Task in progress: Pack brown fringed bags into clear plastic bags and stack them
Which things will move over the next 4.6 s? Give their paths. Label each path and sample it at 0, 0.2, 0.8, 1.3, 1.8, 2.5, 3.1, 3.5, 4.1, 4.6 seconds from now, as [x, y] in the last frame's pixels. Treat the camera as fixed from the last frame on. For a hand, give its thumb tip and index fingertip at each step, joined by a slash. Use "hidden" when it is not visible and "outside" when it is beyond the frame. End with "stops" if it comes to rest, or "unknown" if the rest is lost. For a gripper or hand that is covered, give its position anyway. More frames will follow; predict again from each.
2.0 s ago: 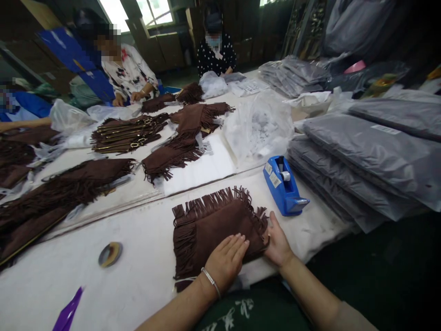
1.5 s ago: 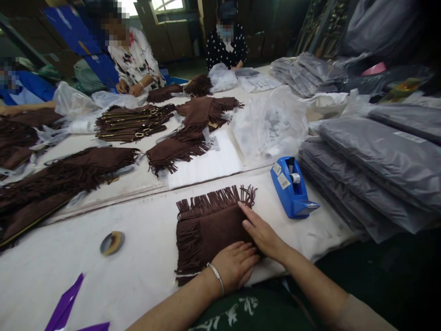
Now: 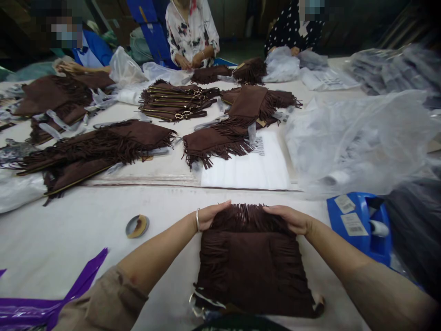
brown fringed bag: [252, 262] [253, 266] [253, 272] [253, 272] [252, 259] stops
large clear plastic bag: [247, 162] [247, 162] [247, 162] [247, 162] [247, 162] [247, 162] [249, 164] [249, 167] [241, 168] [251, 197]
left hand: [232, 202]/[244, 217] [240, 226]/[249, 227] [223, 279]/[236, 264] [203, 271]/[214, 259] [134, 231]/[135, 227] [222, 194]/[227, 188] [230, 177]/[225, 180] [238, 168]/[230, 172] [230, 177]/[235, 174] [201, 205]/[201, 191]
right hand: [265, 210]/[256, 217] [271, 228]/[257, 224] [276, 214]/[269, 222] [238, 243]/[231, 244] [257, 272]/[245, 245] [320, 240]/[307, 226] [308, 236]/[299, 225] [312, 224]/[300, 217] [263, 176]/[255, 174] [324, 217]/[323, 205]

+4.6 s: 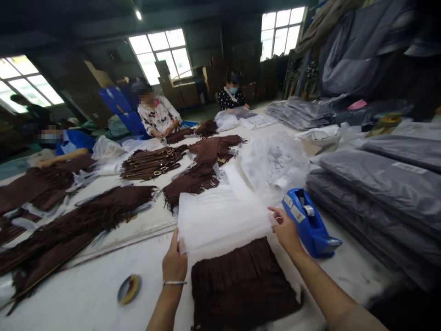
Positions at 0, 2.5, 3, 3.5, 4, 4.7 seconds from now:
brown fringed bag: [243, 288] outside [216, 274] [225, 265] [225, 265] [220, 271]
large clear plastic bag: [224, 221] [227, 326] [217, 290] [227, 285] [227, 282] [222, 290]
left hand: [183, 240]/[181, 229] [129, 307]/[140, 273] outside/[148, 312] [255, 326]/[257, 326] [282, 297]/[277, 287] outside/[193, 314]
right hand: [271, 216]/[269, 207] [307, 248]/[286, 232] [292, 287]/[275, 266] [290, 302]/[279, 287] [296, 304]/[285, 283] [218, 290]/[202, 283]

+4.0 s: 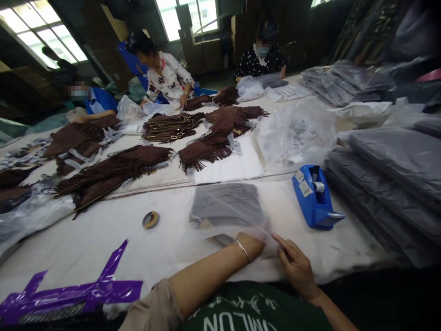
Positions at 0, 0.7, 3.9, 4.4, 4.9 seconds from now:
large clear plastic bag: [226, 221] [218, 222] [252, 165] stops
small clear plastic packet: hidden hidden [293, 143] [287, 145] [237, 219]
left hand: [270, 243]/[267, 237] [186, 248]/[197, 237] unknown
right hand: [281, 250]/[275, 236] [218, 230]/[205, 223] [298, 137]/[297, 141] [292, 151]/[293, 156] [252, 242]/[249, 248]

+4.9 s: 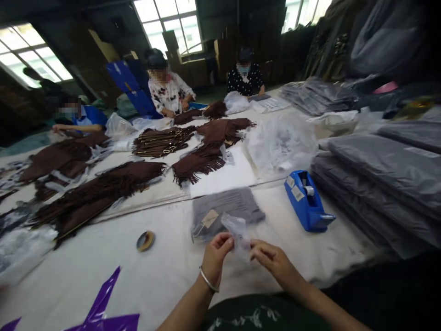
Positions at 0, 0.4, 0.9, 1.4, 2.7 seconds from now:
large clear plastic bag: [227, 223] [227, 223] [226, 227] [223, 214] [228, 233]
small clear plastic packet: [236, 232] [261, 254] [254, 292] [220, 214] [221, 230]
left hand: [232, 240]/[233, 238] [238, 261]/[239, 256] [223, 255]/[224, 255] [223, 252]/[229, 247] [190, 272]/[196, 262]
right hand: [254, 255]/[252, 261] [259, 231]/[255, 230] [237, 279]/[233, 276] [217, 206]/[217, 198] [277, 259]/[262, 236]

